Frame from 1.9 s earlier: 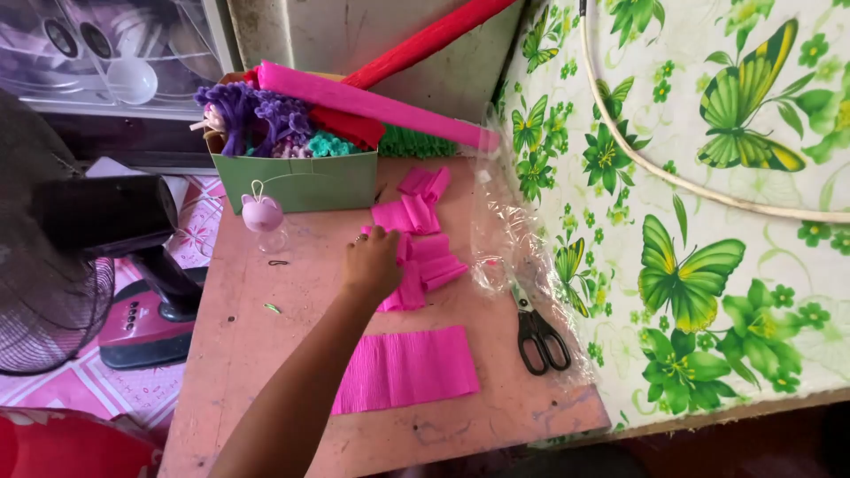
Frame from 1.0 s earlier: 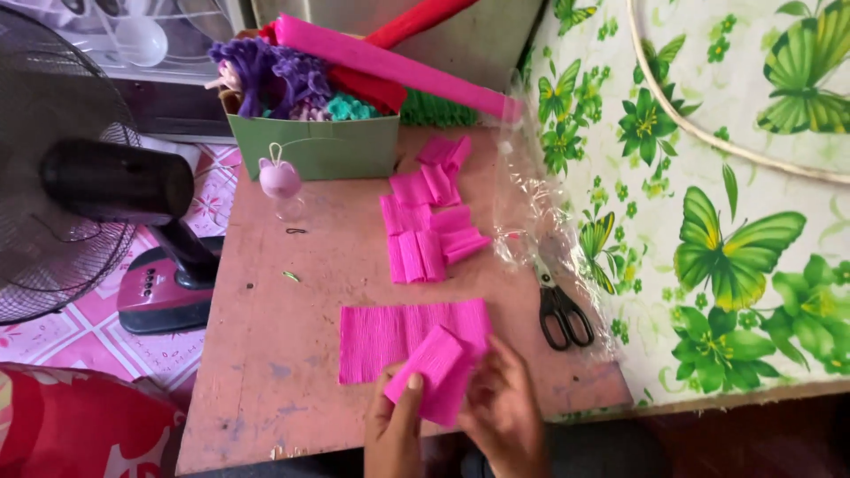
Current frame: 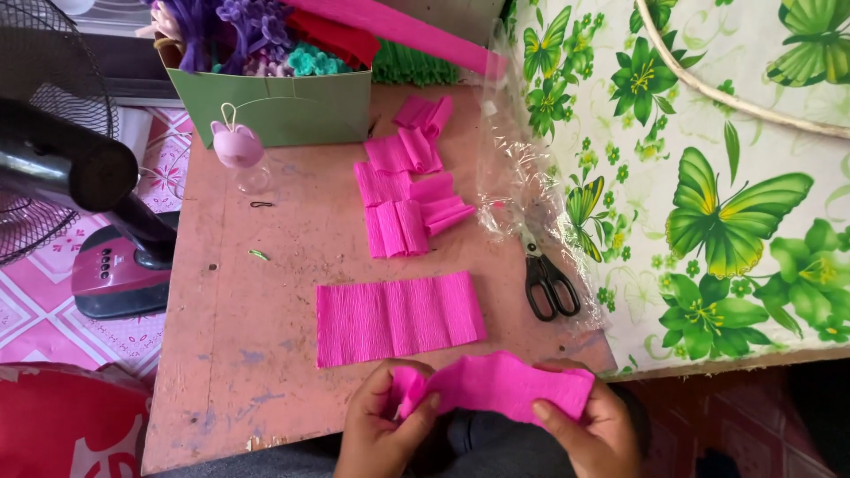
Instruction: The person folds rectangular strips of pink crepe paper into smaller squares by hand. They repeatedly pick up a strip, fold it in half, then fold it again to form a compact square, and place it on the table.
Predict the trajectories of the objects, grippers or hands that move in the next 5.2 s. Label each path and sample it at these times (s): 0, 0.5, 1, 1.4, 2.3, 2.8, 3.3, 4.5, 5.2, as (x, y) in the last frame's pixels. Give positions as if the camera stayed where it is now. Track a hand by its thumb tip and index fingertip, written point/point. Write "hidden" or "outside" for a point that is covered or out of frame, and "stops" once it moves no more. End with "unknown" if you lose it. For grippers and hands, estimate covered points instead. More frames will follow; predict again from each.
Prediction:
pink crepe paper strip: (491, 386) (495, 391) (497, 389) (513, 392) (441, 380) (401, 316) (399, 316) (415, 312) (409, 317)
left hand: (436, 396)/(429, 385) (413, 397)/(403, 390) (411, 391)/(384, 351) (421, 402)/(435, 393) (360, 401)/(352, 395) (333, 333)/(319, 308) (330, 326)/(318, 305) (417, 337)/(403, 288) (376, 353)/(368, 318)
right hand: (538, 405)/(544, 372) (573, 397)/(573, 372) (570, 399)/(586, 367) (579, 398)/(598, 365) (524, 365)/(536, 328) (467, 298)/(477, 279) (469, 304)/(474, 282) (461, 312)/(481, 280) (480, 304)/(487, 293)

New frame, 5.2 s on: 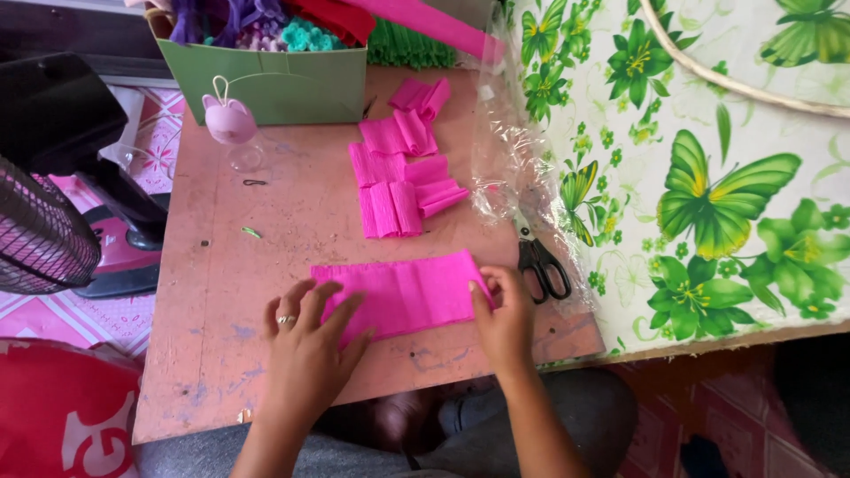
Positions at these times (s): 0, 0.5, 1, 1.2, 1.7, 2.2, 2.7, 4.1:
pink crepe paper strip: (401, 295) (357, 301) (348, 293) (346, 290) (354, 295) (383, 327) (407, 326) (413, 336)
left hand: (368, 329)/(360, 295) (344, 329)/(334, 318) (334, 323)/(339, 315) (333, 321)/(335, 299) (336, 304)/(311, 263) (339, 320)/(331, 270) (369, 335)/(382, 311) (380, 351)/(380, 342)
right hand: (473, 283)/(479, 273) (368, 299)/(368, 283) (343, 305)/(340, 282) (333, 308)/(343, 275) (391, 304)/(372, 282) (392, 313)/(403, 270) (435, 333)/(440, 305) (444, 336)/(456, 302)

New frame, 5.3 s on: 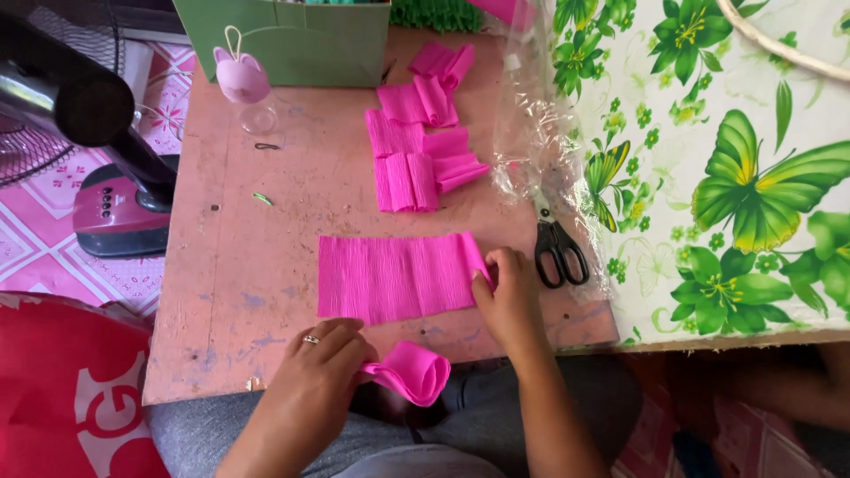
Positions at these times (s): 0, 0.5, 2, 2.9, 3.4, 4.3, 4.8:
pink crepe paper strip: (412, 372) (405, 382) (450, 398) (423, 392) (422, 397) (417, 402) (408, 365)
pink crepe paper strip: (401, 276) (447, 271) (414, 281) (403, 292) (414, 291) (417, 289) (452, 251)
left hand: (367, 367)/(374, 363) (370, 371)/(367, 371) (410, 397)/(436, 361) (397, 381)/(407, 363) (397, 387)/(398, 379) (392, 392)/(393, 381) (383, 367)/(366, 380)
right hand: (480, 274)/(488, 269) (503, 268)/(525, 239) (413, 305)/(407, 273) (422, 275)/(419, 261) (432, 290)/(439, 262) (434, 281)/(436, 256) (468, 274)/(479, 262)

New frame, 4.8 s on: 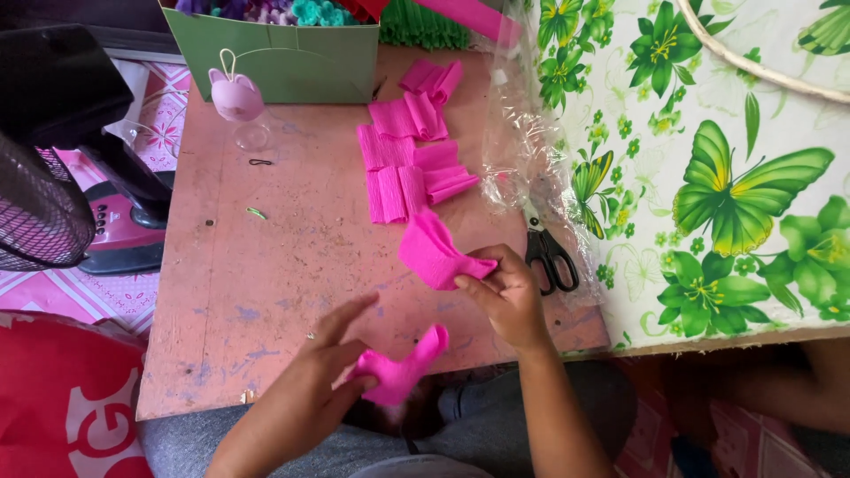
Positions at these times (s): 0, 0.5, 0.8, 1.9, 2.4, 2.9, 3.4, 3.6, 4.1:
pink crepe paper strip: (401, 370) (422, 338) (396, 316) (426, 335) (429, 351) (431, 328) (425, 313) (417, 294) (409, 285)
pink crepe paper strip: (438, 255) (441, 268) (496, 266) (456, 320) (437, 349) (431, 328) (425, 311) (417, 294) (409, 284)
left hand: (377, 373)/(360, 386) (398, 338)/(399, 323) (387, 322)/(397, 305) (437, 355)/(429, 314) (423, 356)/(415, 355) (398, 340)/(415, 324) (409, 326)/(405, 312) (399, 310)/(385, 302) (375, 300)/(373, 294)
right hand: (459, 280)/(469, 268) (467, 288)/(468, 283) (500, 288)/(504, 265) (450, 330)/(444, 300) (464, 347)/(446, 300) (454, 335)/(471, 315) (447, 316)/(451, 300) (440, 296)/(438, 280) (438, 290)/(436, 283)

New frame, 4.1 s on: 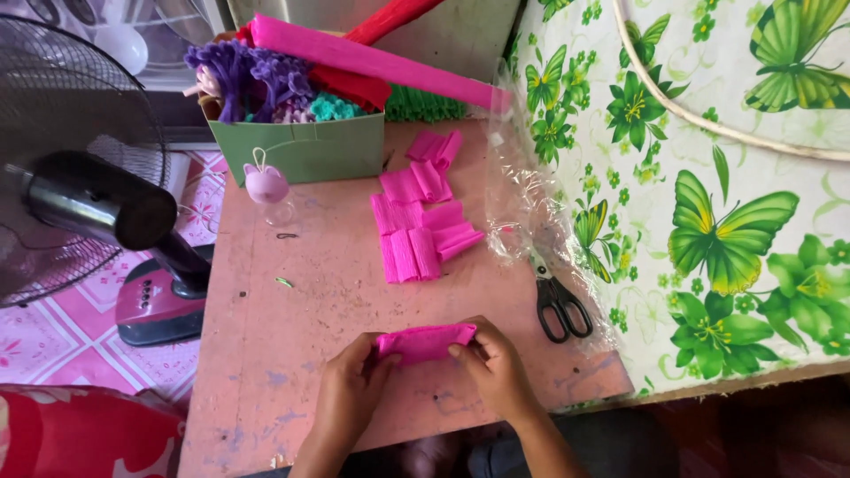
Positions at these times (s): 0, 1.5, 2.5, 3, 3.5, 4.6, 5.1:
pink crepe paper strip: (425, 343) (409, 344) (410, 327) stops
pink crepe paper strip: (425, 341) (412, 340) (410, 327) stops
left hand: (394, 359)/(392, 352) (436, 407)/(431, 369) (383, 335)/(376, 340) (385, 335)/(373, 318) (375, 336)/(385, 323) (399, 366)/(389, 328) (384, 348)/(383, 321)
right hand: (452, 345)/(450, 339) (426, 391)/(439, 361) (438, 330)/(440, 306) (441, 327)/(444, 307) (433, 345)/(429, 318) (436, 363)/(425, 329) (435, 354)/(426, 326)

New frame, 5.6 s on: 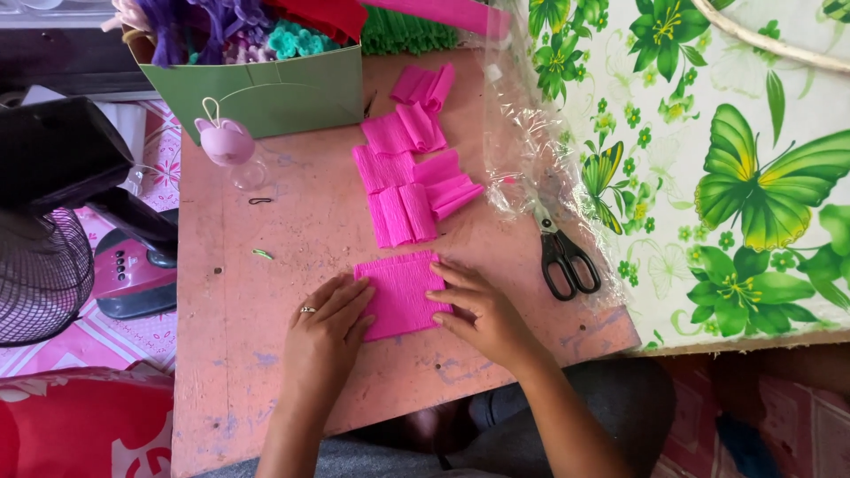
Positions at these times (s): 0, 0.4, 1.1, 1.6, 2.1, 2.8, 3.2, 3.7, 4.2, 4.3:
pink crepe paper strip: (402, 215) (402, 215) (430, 203) (484, 378) (473, 380) (484, 391) (464, 397) (469, 388) (468, 438) (469, 436)
left hand: (370, 314)/(373, 287) (370, 322)/(373, 285) (369, 329)/(364, 281) (451, 373)/(447, 346) (485, 429)/(410, 380) (463, 410)/(459, 400) (472, 414)/(426, 396) (460, 424)/(447, 414) (480, 448)/(459, 435) (479, 446)/(461, 426)
right hand: (434, 319)/(423, 294) (433, 306)/(427, 275) (439, 209)/(441, 203) (509, 362)/(506, 335) (497, 384)/(505, 355) (524, 408)/(495, 345) (470, 437)/(487, 357) (486, 421)/(501, 357) (486, 449)/(478, 417) (488, 442)/(482, 412)

